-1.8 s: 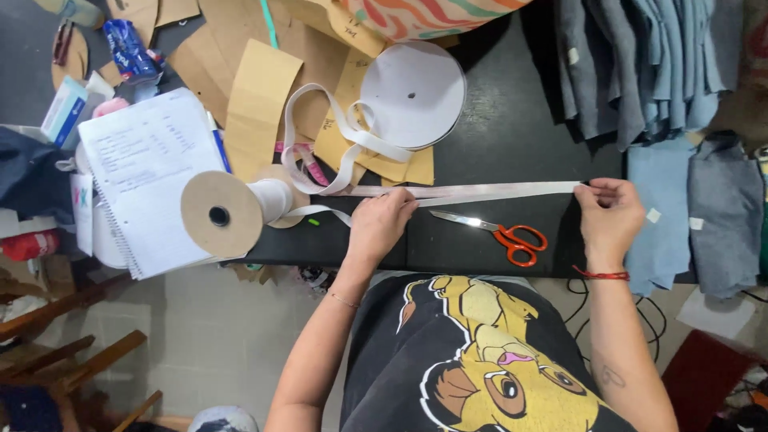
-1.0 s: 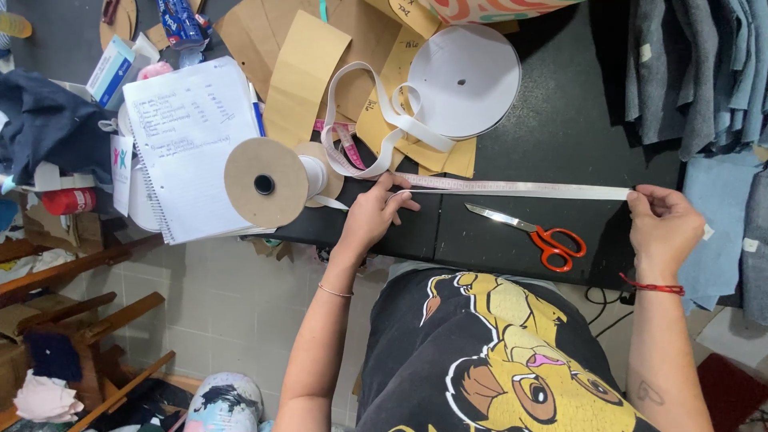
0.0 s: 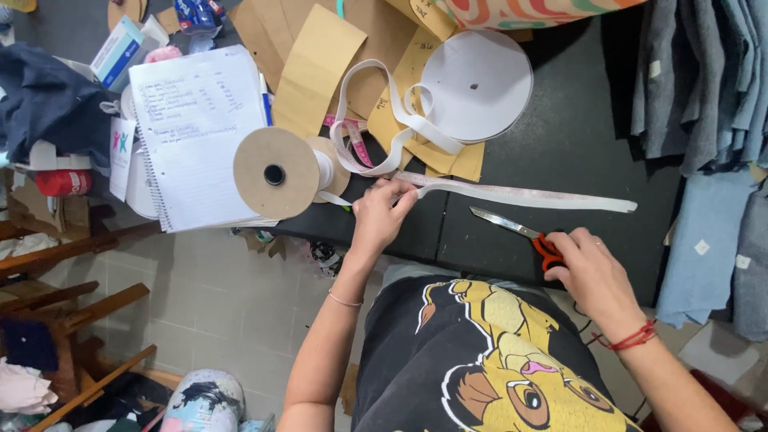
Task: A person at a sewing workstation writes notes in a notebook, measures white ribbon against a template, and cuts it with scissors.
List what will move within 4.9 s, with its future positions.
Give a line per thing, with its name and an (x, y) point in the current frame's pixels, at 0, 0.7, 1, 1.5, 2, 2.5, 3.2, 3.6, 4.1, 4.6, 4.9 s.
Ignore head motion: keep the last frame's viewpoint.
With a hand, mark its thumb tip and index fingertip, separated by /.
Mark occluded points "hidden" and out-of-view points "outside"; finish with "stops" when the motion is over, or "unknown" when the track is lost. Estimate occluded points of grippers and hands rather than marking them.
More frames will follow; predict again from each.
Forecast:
orange-handled scissors: (536, 236) (448, 243) (444, 236) (462, 209) (552, 211) (606, 205) (696, 208) (713, 219) (679, 232) (678, 204) (665, 198)
cardboard spool of white ribbon: (292, 172) (292, 172) (292, 172) (292, 172) (292, 172) (292, 172) (273, 178) (253, 168) (273, 154) stops
white ribbon strip: (528, 200) (518, 199) (510, 203) stops
white ribbon strip: hidden hidden hidden (362, 214) (460, 224) (470, 210) (511, 205) (526, 207) (519, 205) (532, 219) (526, 207)
left hand: (414, 193)/(415, 192) (417, 200)/(412, 197) (416, 207)/(410, 206) (431, 241)/(424, 234) (423, 223)/(420, 217) (395, 205)/(400, 195) (374, 200)/(351, 184) (314, 180)/(331, 140) (462, 249)/(481, 212) (487, 229)/(479, 226) (430, 205)/(414, 211)
right hand: (549, 276)/(551, 241) (455, 266)/(440, 266) (432, 279)/(440, 253) (436, 234)/(448, 219) (517, 229)/(535, 216) (562, 218)/(581, 210) (640, 214)/(665, 214) (656, 224)/(682, 223) (625, 251)/(645, 241) (643, 217)/(660, 213) (640, 210)/(665, 201)

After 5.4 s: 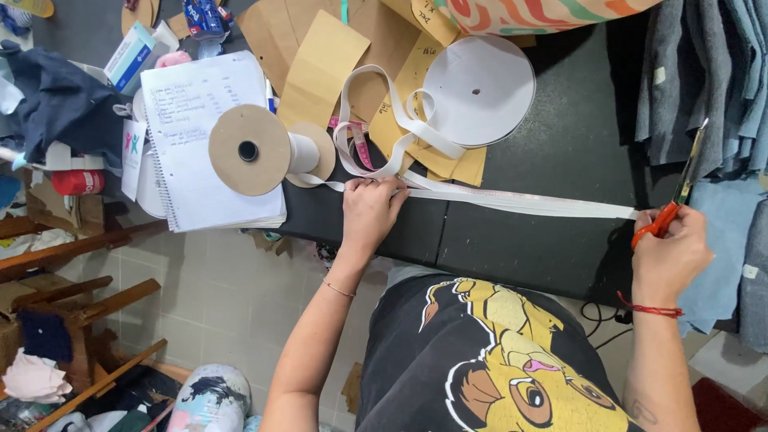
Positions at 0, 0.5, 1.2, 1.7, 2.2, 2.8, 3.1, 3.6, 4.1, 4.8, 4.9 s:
orange-handled scissors: (673, 205) (674, 205) (675, 204) (503, 259) (454, 242) (511, 236) (501, 232) stops
white ribbon strip: (522, 203) (524, 204) (524, 201) (523, 194) (504, 182) (527, 182) (753, 291) outside outside outside outside
left hand: (405, 190)/(398, 190) (408, 189)/(403, 194) (411, 187)/(403, 185) (421, 182)/(420, 182) (418, 203)/(405, 199) (506, 174)/(507, 165) (765, 307)/(756, 293) outside outside outside outside
right hand: (646, 214)/(671, 212) (649, 217)/(670, 212) (650, 215)/(670, 211) (512, 287)/(491, 282) (437, 279)/(448, 259) (536, 254)/(533, 240) (674, 287)/(753, 237) outside outside outside outside

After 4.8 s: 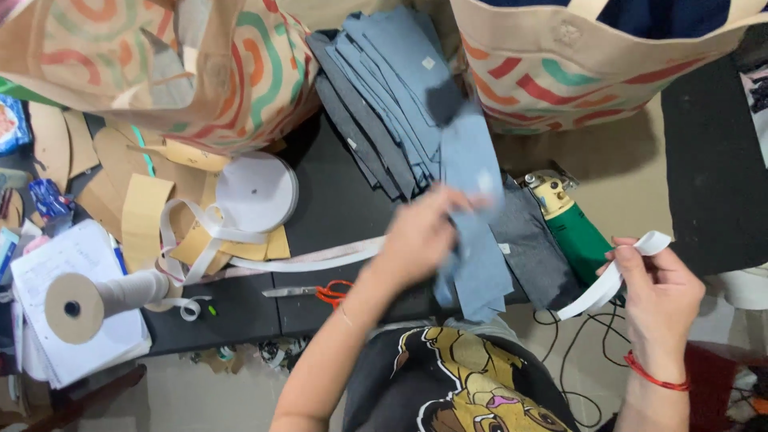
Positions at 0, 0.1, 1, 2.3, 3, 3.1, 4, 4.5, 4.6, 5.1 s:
white ribbon strip: (314, 264) (314, 264) (314, 264) (314, 264) (314, 264) (314, 264) (378, 250) (356, 286) (370, 271) (332, 260)
white ribbon strip: (612, 276) (618, 279) (482, 253) hidden hidden hidden hidden hidden hidden hidden
light blue fabric piece: (470, 162) (482, 232) (508, 242) (471, 243) stops
gray fabric piece: hidden hidden hidden (356, 115) (358, 128) (359, 129) (251, 239) (311, 219) (317, 215) (326, 209)
stack of light blue fabric pieces: (396, 86) (396, 86) (396, 86) (388, 55) (385, 61) (386, 60) (420, 104) stops
left hand: (443, 229)/(464, 215) (483, 279)/(493, 283) (516, 328)/(530, 325) (360, 145)/(337, 125) (398, 163)/(377, 114) (402, 165)/(383, 115) (247, 264)/(231, 227) (296, 255)/(297, 236) (325, 251)/(315, 245) (345, 246)/(330, 239)
right hand: (619, 244)/(618, 238) (626, 249)/(625, 240) (482, 246)/(483, 221) (397, 91)/(402, 54) (356, 103)/(395, 60) (354, 106)/(393, 59) (336, 267)/(332, 261) (390, 297)/(393, 293) (400, 292)/(400, 293) (365, 281)/(366, 248)

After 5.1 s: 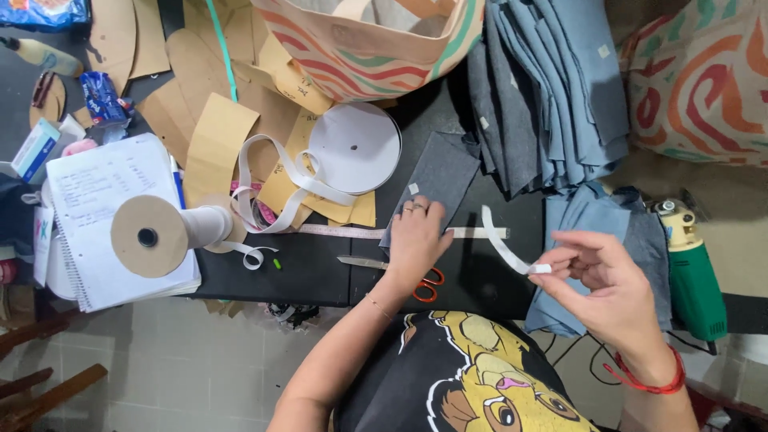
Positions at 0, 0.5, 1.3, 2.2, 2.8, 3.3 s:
white ribbon strip: (504, 252) (433, 268) hidden hidden hidden hidden
light blue fabric piece: (590, 228) (590, 228) (590, 228) (590, 228) (590, 228) (610, 277)
gray fabric piece: (438, 182) (424, 195) (437, 188) (665, 269) (665, 269) (677, 273)
green electric fabric cutter: (691, 272) (691, 272) (691, 272) (709, 263) outside outside
left hand: (447, 227)/(435, 215) (396, 197)/(397, 200) (428, 201)/(414, 176) (606, 256)/(566, 226) (597, 269)/(571, 266) (615, 272)/(594, 248)
right hand: (536, 282)/(548, 247) (464, 300)/(459, 301) (445, 211)/(449, 209) (685, 282)/(729, 250) outside (672, 284)/(668, 271)

